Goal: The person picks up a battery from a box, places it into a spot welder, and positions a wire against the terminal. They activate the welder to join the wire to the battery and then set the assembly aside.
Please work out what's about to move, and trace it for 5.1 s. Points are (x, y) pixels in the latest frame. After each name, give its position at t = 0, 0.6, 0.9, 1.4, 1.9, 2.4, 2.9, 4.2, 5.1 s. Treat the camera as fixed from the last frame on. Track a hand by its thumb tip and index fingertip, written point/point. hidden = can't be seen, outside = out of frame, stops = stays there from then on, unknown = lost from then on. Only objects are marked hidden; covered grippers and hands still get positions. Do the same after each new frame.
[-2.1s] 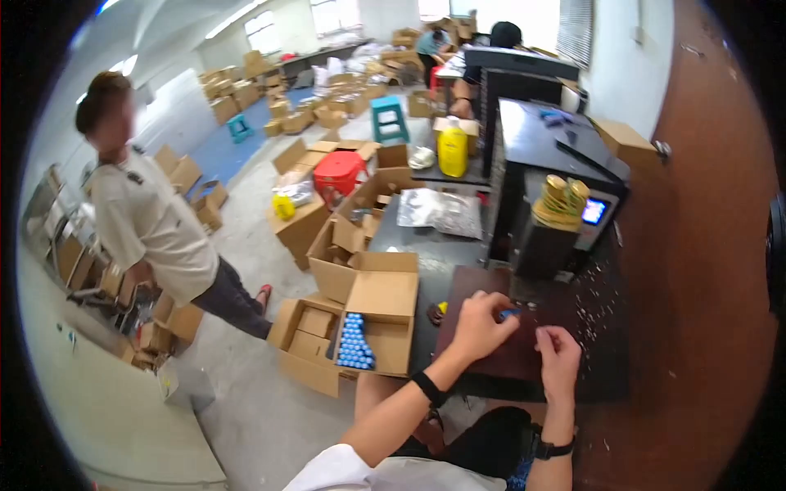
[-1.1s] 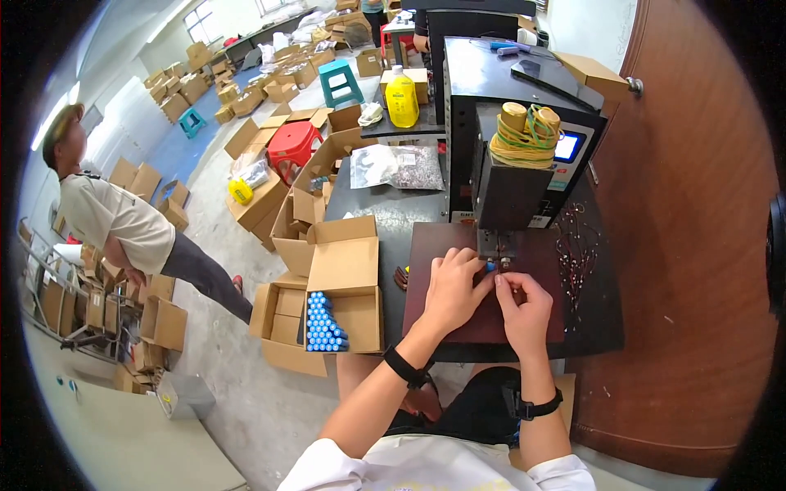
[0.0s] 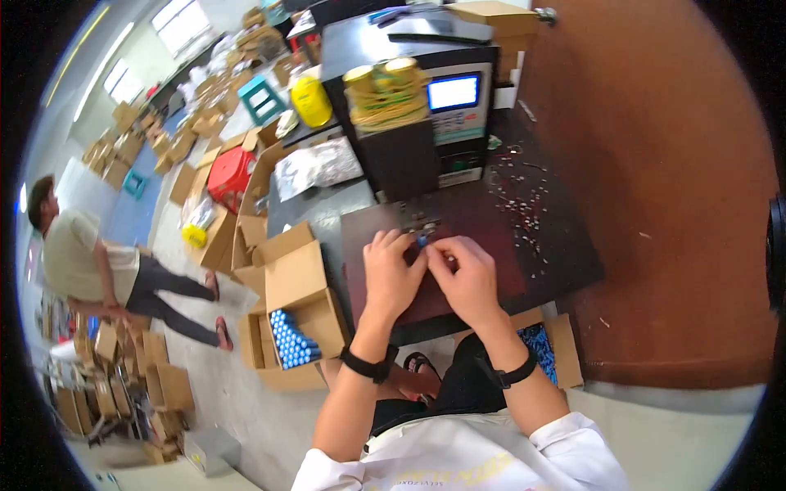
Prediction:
left hand: (423, 255)/(416, 241) (383, 256)/(392, 263) (377, 257)/(386, 262) (377, 257)/(386, 261) (379, 256)/(387, 261) (376, 258)/(385, 261) (377, 257)/(386, 260) (371, 259)/(381, 260) (379, 257)/(387, 261)
right hand: (434, 250)/(439, 247) (577, 308)/(582, 310) (531, 214)/(533, 211) (508, 208)/(507, 202) (522, 202)/(518, 195) (522, 214)/(521, 211) (547, 211)/(544, 207) (476, 228)/(474, 225) (527, 209)/(529, 203)

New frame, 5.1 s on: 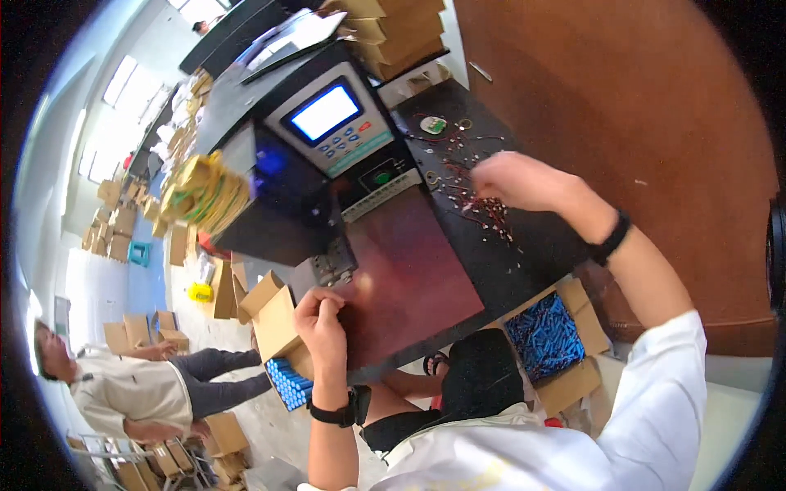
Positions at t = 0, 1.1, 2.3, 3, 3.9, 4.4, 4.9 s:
blue cylindrical battery: hidden hidden (312, 328) (366, 269) (369, 269) (364, 274) (369, 267)
thin red wire with metal tab: (470, 203) (443, 281) (434, 281) (431, 277) (426, 280) (393, 276) (385, 272)
left hand: (332, 299)/(340, 301) (293, 355)/(281, 356) (307, 336)/(299, 331) (372, 276)/(362, 271) (374, 276)/(360, 274) (368, 280)/(356, 277) (377, 274)/(370, 269)
right hand: (488, 196)/(489, 189) (462, 291)/(464, 283) (453, 292)/(455, 288) (451, 290)/(454, 285) (445, 292)/(446, 288) (411, 284)/(415, 278) (398, 278)/(403, 273)

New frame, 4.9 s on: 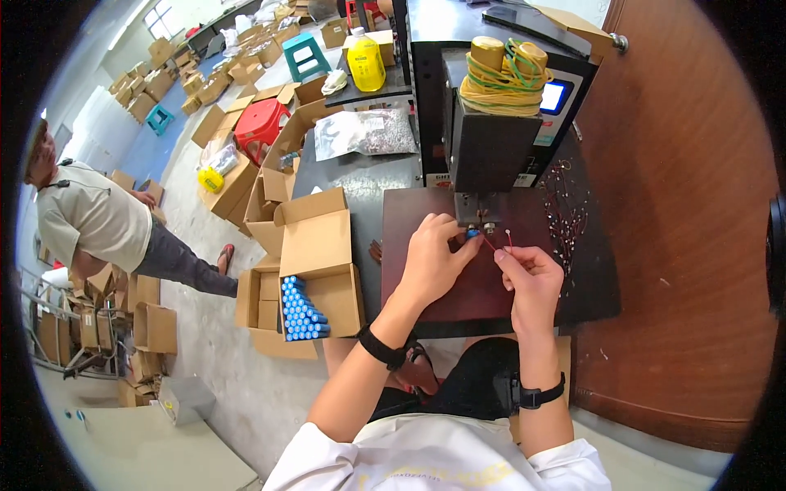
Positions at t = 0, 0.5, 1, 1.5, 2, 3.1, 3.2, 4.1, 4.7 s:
blue cylindrical battery: (472, 232) (473, 232) (565, 332) hidden hidden hidden hidden hidden hidden
blue cylindrical battery: hidden hidden hidden hidden (408, 269) (471, 231) (471, 232) (468, 240) (472, 232)
thin red wire with metal tab: (489, 243) (491, 243) (589, 340) hidden hidden hidden hidden hidden hidden
thin red wire with metal tab: (510, 241) (511, 240) (514, 252) (518, 265) (521, 278) (528, 254) (528, 255) (524, 258) (488, 238)
left hand: (476, 241)/(469, 234) (478, 239)/(468, 236) (393, 283)/(396, 271) (320, 327)/(317, 323) (396, 276)/(402, 248) (473, 242)/(458, 232) (473, 242)/(459, 231) (470, 248)/(453, 239) (476, 244)/(465, 236)
right hand: (499, 254)/(504, 252) (499, 252)/(504, 249) (602, 344)/(604, 340) (588, 344)/(587, 344) (518, 290)/(518, 293) (519, 266)/(517, 268) (520, 267)/(517, 268) (526, 269)/(519, 268) (490, 239)/(482, 251)

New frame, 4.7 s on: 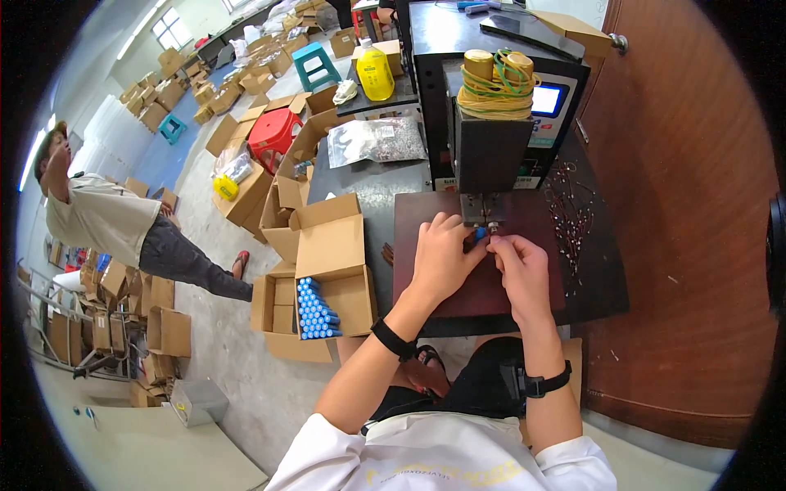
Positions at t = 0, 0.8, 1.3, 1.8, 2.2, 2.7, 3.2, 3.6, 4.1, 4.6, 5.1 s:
blue cylindrical battery: (479, 233) (475, 234) (558, 344) hidden hidden hidden hidden hidden hidden hidden hidden
thin red wire with metal tab: (494, 238) (488, 238) (571, 344) hidden hidden hidden hidden hidden hidden hidden hidden
thin red wire with metal tab: hidden hidden hidden hidden hidden hidden hidden hidden (589, 236) (601, 242) (559, 283)
left hand: (483, 245)/(472, 237) (482, 247)/(470, 238) (480, 268)/(485, 263) (476, 266)/(476, 258) (477, 262)/(475, 257) (478, 263)/(476, 259) (477, 262)/(475, 257) (480, 262)/(477, 256) (482, 262)/(478, 258) (482, 265)/(478, 262) (336, 306)/(328, 297)
right hand: (496, 239)/(489, 250) (493, 240)/(486, 253) (578, 345)/(574, 350) (583, 292)/(585, 291) (555, 254)/(561, 252) (571, 240)/(573, 238) (552, 234)/(554, 233) (557, 233)/(562, 233) (596, 236)/(597, 240) (609, 244)/(607, 246) (574, 284)/(570, 284)

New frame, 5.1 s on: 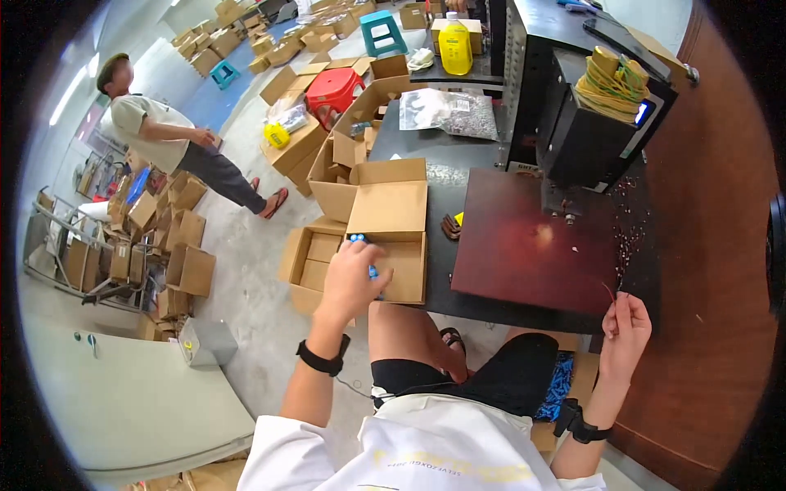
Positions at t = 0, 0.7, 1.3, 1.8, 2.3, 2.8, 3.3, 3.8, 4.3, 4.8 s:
blue cylindrical battery: hidden (444, 237) (541, 226) (545, 224) (544, 226) (545, 224) (547, 223) (549, 233) (586, 394) hidden
thin red wire with metal tab: (609, 292) (591, 265) (590, 261) (590, 258) (596, 257) (561, 235) (559, 231) (564, 241) hidden hidden
thin red wire with metal tab: hidden hidden hidden hidden (618, 257) (578, 237) (570, 235) (582, 242) (626, 382) (604, 325)
left hand: (384, 269)/(378, 258) (439, 244)/(435, 232) (542, 238)/(532, 226) (547, 236)/(530, 225) (543, 235)/(531, 224) (545, 235)/(535, 228) (547, 235)/(540, 226) (543, 240)/(541, 230) (520, 253)/(528, 246) (372, 276)/(365, 269)
right hand: (622, 297)/(619, 296) (606, 270)/(601, 270) unknown

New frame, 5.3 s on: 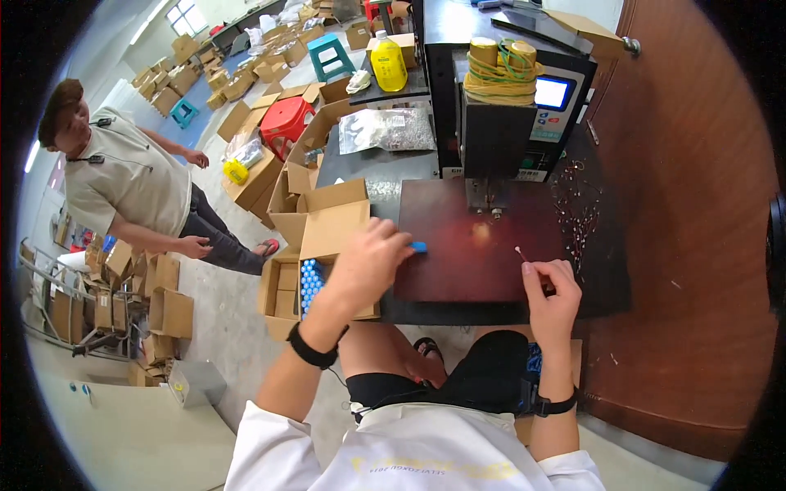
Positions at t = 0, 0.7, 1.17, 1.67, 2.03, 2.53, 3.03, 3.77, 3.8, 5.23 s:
blue cylindrical battery: (416, 247) (482, 223) (481, 220) (474, 228) (476, 226) (482, 223) (482, 223) (569, 330) (577, 342) hidden
thin red wire with metal tab: (523, 257) (521, 256) (519, 253) (519, 242) (495, 231) (494, 227) (493, 225) (582, 335) (582, 335) hidden
left hand: (403, 252)/(402, 241) (481, 234)/(469, 225) (479, 231)/(467, 224) (482, 233)/(463, 225) (483, 235)/(471, 221) (487, 234)/(471, 228) (484, 232)/(469, 226) (464, 251)/(477, 243) (466, 250)/(479, 243) (460, 248)/(469, 245)
right hand: (529, 267)/(532, 271) (524, 264)/(527, 269) (525, 261)/(528, 266) (526, 255)/(526, 259) (500, 238)/(504, 243) (499, 236)/(503, 240) (496, 234)/(501, 237) (582, 334)/(585, 343) (588, 346)/(590, 354) (596, 216)/(588, 206)

